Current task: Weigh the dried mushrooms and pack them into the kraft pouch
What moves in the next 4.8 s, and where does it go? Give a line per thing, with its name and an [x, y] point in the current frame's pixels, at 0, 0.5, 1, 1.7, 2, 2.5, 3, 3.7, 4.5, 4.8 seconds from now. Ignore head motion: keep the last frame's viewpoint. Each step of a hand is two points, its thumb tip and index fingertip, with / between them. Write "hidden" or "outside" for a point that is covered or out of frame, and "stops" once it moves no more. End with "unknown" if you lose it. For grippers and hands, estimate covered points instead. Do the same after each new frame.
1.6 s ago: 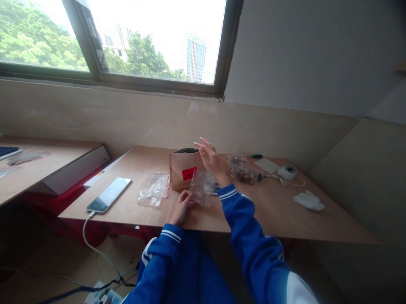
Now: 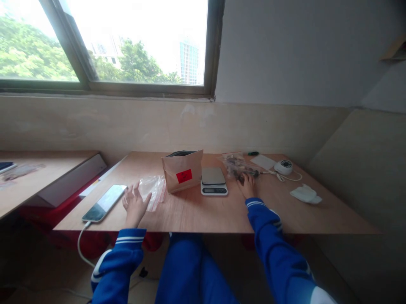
clear zip bag of dried mushrooms: [244, 176] [249, 177] [208, 199] [198, 201] [194, 202] [211, 201] [200, 187] [188, 189] [189, 187] [190, 186]
left hand: [149, 192]/[138, 183] [158, 194]/[165, 189] [200, 199]/[200, 201] [200, 199]/[197, 204] [200, 201]/[197, 204] [201, 203]/[198, 210] [200, 205]/[203, 193] [197, 200]/[198, 188] stops
right hand: [239, 180]/[243, 174] [244, 176]/[246, 175] [217, 195]/[218, 189] [200, 205]/[198, 202] [201, 206]/[198, 206] [228, 197]/[228, 200] [211, 176]/[211, 178] [196, 192]/[188, 186] [199, 185]/[195, 181] [203, 179]/[199, 178]

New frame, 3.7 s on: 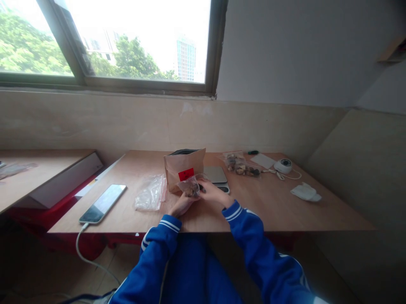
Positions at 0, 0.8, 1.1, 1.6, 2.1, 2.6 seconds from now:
pinch of dried mushrooms: hidden [202, 181] [205, 182] [184, 147] hidden hidden
right hand: [198, 191]/[190, 185] [202, 184]/[198, 180] [205, 178]/[202, 177] [186, 145]/[178, 146] [192, 155]/[181, 145] [202, 184]/[197, 184]

